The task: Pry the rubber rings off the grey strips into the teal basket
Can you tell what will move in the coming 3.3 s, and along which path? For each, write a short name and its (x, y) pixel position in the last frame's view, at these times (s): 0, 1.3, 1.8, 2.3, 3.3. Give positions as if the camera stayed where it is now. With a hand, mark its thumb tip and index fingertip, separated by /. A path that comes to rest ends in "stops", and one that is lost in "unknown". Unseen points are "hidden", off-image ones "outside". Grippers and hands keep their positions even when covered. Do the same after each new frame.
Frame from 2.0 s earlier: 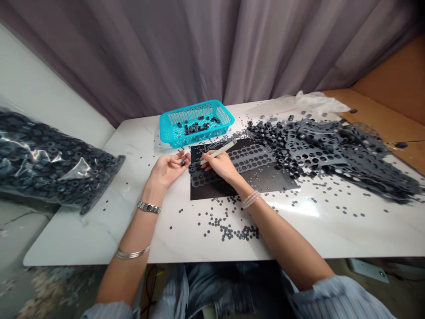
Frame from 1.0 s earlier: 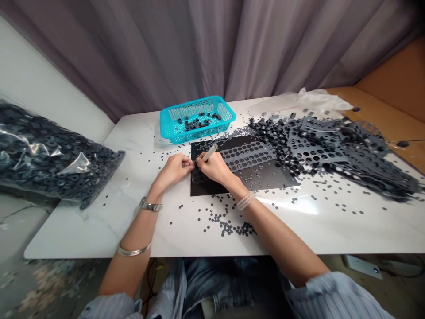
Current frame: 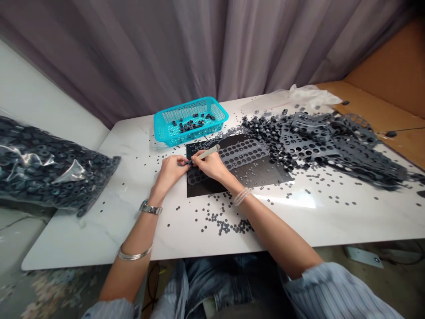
white craft knife: (207, 153) (208, 150) (194, 165) (199, 164) (191, 171)
grey perforated rubber strip: (232, 156) (231, 158) (228, 155) (231, 155) (223, 157)
right hand: (194, 156)/(193, 163) (195, 151)/(192, 156) (190, 160)/(192, 159) (193, 157)/(195, 158) (186, 165)/(191, 164)

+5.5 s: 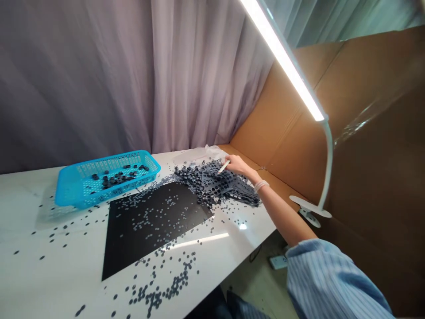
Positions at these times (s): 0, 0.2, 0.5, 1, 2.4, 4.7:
white craft knife: (224, 166) (230, 164) (249, 165) (256, 187) (239, 169) (240, 166)
bunch of grey perforated scrap strips: (230, 183) (230, 183) (230, 183) (230, 183) (222, 147) (227, 177)
right hand: (224, 165)/(226, 166) (227, 161)/(231, 167) (237, 159)/(233, 166) (243, 179)/(245, 183) (235, 171)/(241, 168) (239, 162)/(240, 162)

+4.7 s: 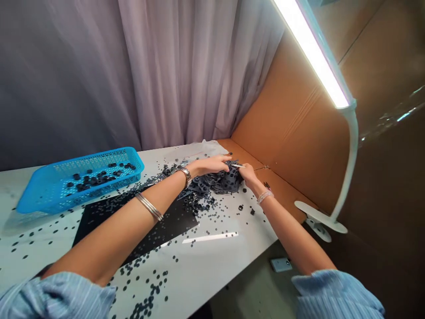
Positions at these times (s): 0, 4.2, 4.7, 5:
white craft knife: (237, 166) (171, 190) (177, 194) (159, 170)
teal plastic basket: (86, 180) (116, 204) (107, 210) (91, 216)
left hand: (228, 168)/(236, 156) (17, 302)/outside outside outside
right hand: (235, 161)/(237, 161) (170, 189)/(175, 189) (172, 182)/(180, 189) (150, 164)/(160, 166)

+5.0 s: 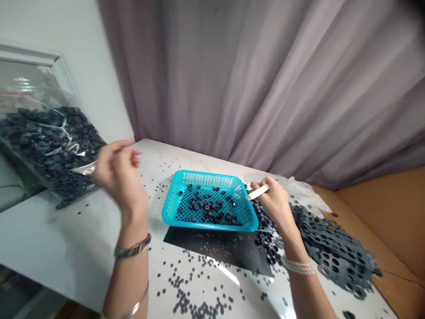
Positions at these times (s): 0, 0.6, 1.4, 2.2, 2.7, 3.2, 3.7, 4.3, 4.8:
white craft knife: (259, 191) (250, 196) (240, 202) (238, 202) (238, 201) (229, 211) (235, 202) (244, 199) (249, 199)
left hand: (132, 152)/(134, 144) (209, 200)/(210, 198) (197, 195)/(198, 198) unknown

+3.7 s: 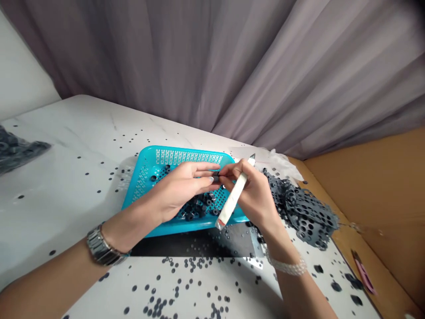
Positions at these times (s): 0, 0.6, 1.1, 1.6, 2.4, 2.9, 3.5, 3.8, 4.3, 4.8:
white craft knife: (234, 196) (254, 196) (264, 196) (281, 193) (278, 198) (259, 199) (226, 210) (224, 211) (260, 188) (260, 197)
handful of black rubber rings: (214, 177) (217, 173) (215, 176) (213, 179) (205, 184) (211, 186) (190, 169) (187, 169) (206, 191) (210, 193)
left hand: (217, 177)/(224, 166) (219, 176)/(227, 163) (214, 180)/(228, 165) (209, 170)/(225, 166) (208, 184)/(225, 167) (209, 173)/(222, 168) (194, 163)/(197, 151) (191, 163)/(194, 152) (213, 178)/(220, 172) (221, 180)/(226, 165)
right hand: (224, 179)/(239, 182) (235, 174)/(257, 179) (240, 172)/(263, 178) (243, 171)/(263, 176) (244, 170)/(267, 178) (236, 173)/(259, 181) (224, 209)/(227, 203) (227, 203)/(224, 203) (228, 180)/(242, 177) (230, 177)/(247, 180)

